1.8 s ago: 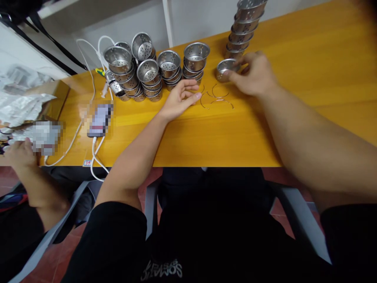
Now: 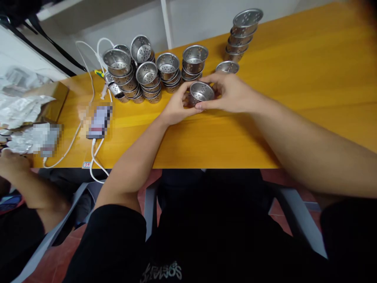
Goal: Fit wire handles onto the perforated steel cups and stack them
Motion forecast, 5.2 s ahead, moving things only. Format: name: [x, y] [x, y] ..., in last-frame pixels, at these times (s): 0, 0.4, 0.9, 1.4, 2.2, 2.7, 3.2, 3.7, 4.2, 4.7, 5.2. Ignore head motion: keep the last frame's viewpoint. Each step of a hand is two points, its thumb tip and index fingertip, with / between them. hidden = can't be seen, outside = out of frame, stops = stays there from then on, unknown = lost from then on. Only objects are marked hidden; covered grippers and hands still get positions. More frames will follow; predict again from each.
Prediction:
perforated steel cup: [201, 94] [190, 87] [191, 89] stops
curved wire handle: [219, 99] [219, 99] [219, 101] [220, 104] [217, 100] [210, 90] [211, 86] [218, 76] [215, 76] stops
left hand: [204, 110]/[199, 85] [199, 97]/[188, 76] [200, 99]/[190, 78] [200, 100]/[191, 79] [196, 103]/[190, 79] [195, 104]/[189, 77] [197, 105]/[188, 79] [198, 104]/[191, 77] stops
right hand: [195, 110]/[189, 87] [221, 103]/[221, 96] [225, 109]/[227, 107] [225, 114]/[229, 111] [220, 109]/[225, 106] [219, 95]/[215, 93] [218, 91]/[215, 90] [216, 79]/[215, 78] [215, 81]/[212, 80] [215, 79]/[213, 80] [212, 78]/[212, 78]

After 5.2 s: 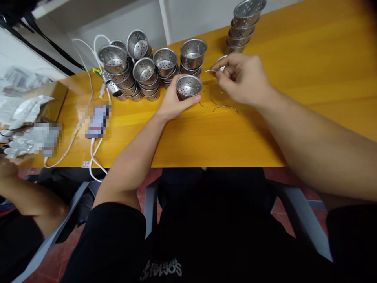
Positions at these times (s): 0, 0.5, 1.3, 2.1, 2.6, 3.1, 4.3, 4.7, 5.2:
perforated steel cup: [188, 88] [195, 89] [195, 90] [194, 92] [192, 89] [192, 89] [225, 60] stops
perforated steel cup: [249, 12] [249, 12] [249, 12] [249, 12] [249, 12] [249, 12] [249, 12] [247, 12] [241, 12]
curved wire handle: [211, 71] [204, 79] [202, 83] [199, 92] [199, 87] [195, 90] hidden hidden hidden
left hand: [197, 101]/[190, 73] [204, 105]/[196, 74] [203, 101]/[196, 78] [201, 104]/[197, 81] [200, 100]/[193, 75] [199, 104]/[193, 78] [198, 97]/[193, 78] [196, 96]/[193, 81] [195, 97]/[193, 84]
right hand: [211, 73]/[211, 74] [200, 85]/[196, 79] [194, 82]/[200, 83] [197, 97]/[206, 91] [198, 86]/[201, 82] [198, 105]/[191, 96] [237, 58]/[242, 44] [241, 25]/[253, 10] unknown

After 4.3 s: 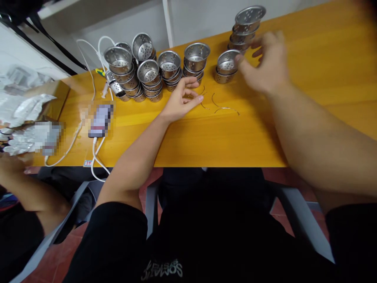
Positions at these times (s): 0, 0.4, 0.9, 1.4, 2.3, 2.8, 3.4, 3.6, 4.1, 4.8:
perforated steel cup: [250, 18] [249, 18] [243, 18] [235, 19] [190, 83] [196, 92] [195, 89] [194, 89] [192, 89] [196, 96]
curved wire handle: [213, 100] [213, 100] [213, 100] [213, 100] [213, 100] [208, 105] [203, 111] [206, 103] [215, 99] [211, 73]
left hand: [201, 99]/[196, 80] [199, 98]/[196, 83] [197, 99]/[196, 86] [201, 99]/[196, 74] [199, 86]/[192, 78] [203, 92]/[200, 87] [202, 91]/[199, 85] [203, 93]/[197, 83] [202, 98]/[193, 77] [205, 113]/[202, 88]
right hand: [239, 62]/[244, 48] [243, 31]/[254, 16] unknown

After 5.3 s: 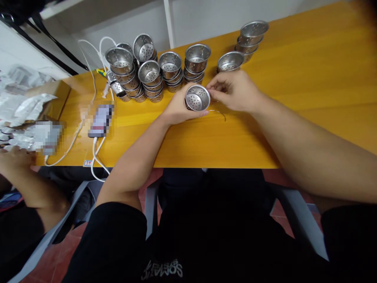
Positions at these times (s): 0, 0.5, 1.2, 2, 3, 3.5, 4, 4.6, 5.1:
perforated steel cup: [223, 79] [223, 79] [223, 79] [223, 79] [223, 79] [223, 79] [223, 79] [223, 78] [214, 78]
perforated steel cup: [230, 62] [230, 62] [230, 62] [230, 62] [230, 62] [230, 62] [230, 62] [225, 69] [216, 70]
perforated steel cup: [197, 98] [195, 90] [200, 94] [198, 92] [195, 90] [197, 88] [236, 47] [231, 56] [219, 56]
curved wire handle: [207, 87] [209, 76] [205, 83] [201, 94] [198, 91] [201, 89] hidden hidden hidden
left hand: [208, 114]/[202, 88] [202, 101]/[195, 75] [211, 107]/[201, 78] [207, 105]/[201, 81] [202, 102]/[195, 74] [201, 100]/[194, 70] [201, 97]/[194, 73] [201, 98]/[196, 76] [201, 99]/[196, 77]
right hand: [202, 94]/[205, 93] [205, 80]/[212, 80] [197, 85]/[203, 85] [203, 96]/[210, 90] [200, 102]/[198, 97] [204, 97]/[204, 93] [237, 62]/[238, 56] [229, 77]/[243, 42] [238, 69]/[252, 40]

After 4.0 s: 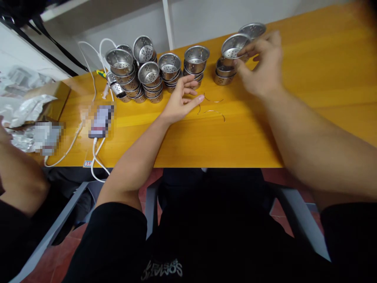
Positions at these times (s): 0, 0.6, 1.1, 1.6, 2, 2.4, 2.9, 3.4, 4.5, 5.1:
perforated steel cup: [223, 79] [222, 79] [213, 79] stops
perforated steel cup: [226, 68] [224, 70] [215, 69] stops
perforated steel cup: [234, 49] [230, 57] [219, 57] stops
perforated steel cup: [253, 31] [253, 31] [253, 31] [253, 33] [252, 36] [267, 5] [201, 92] [196, 90] stops
curved wire handle: [213, 101] [213, 101] [213, 101] [213, 101] [213, 101] [213, 101] [213, 101] [213, 102] [215, 98] [215, 85]
left hand: [200, 97]/[193, 74] [200, 99]/[195, 77] [201, 99]/[196, 78] [200, 99]/[196, 86] [199, 100]/[196, 86] [198, 100]/[196, 86] [201, 104]/[199, 77] [200, 101]/[193, 80] [200, 104]/[194, 81] [200, 106]/[194, 80]
right hand: [236, 63]/[237, 57] [228, 77]/[242, 44] [237, 70]/[250, 41] unknown

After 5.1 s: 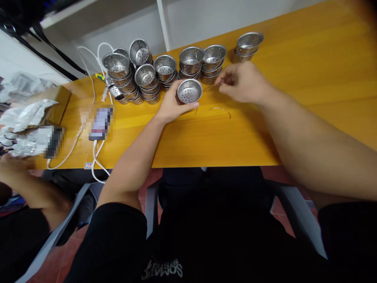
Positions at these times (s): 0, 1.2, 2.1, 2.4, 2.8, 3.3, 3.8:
curved wire handle: [211, 85] [214, 75] [201, 83] [201, 83] [199, 84] [197, 98] [195, 97]
left hand: [197, 107]/[190, 81] [201, 111]/[194, 84] [202, 108]/[192, 83] [203, 110]/[194, 80] [205, 109]/[195, 82] [202, 108]/[198, 87] [203, 108]/[197, 86]
right hand: [220, 88]/[214, 87] [210, 78]/[212, 79] [196, 87]/[201, 89] [195, 86]/[201, 89] [193, 89]/[199, 87] [200, 99]/[205, 92] [196, 101]/[205, 95]

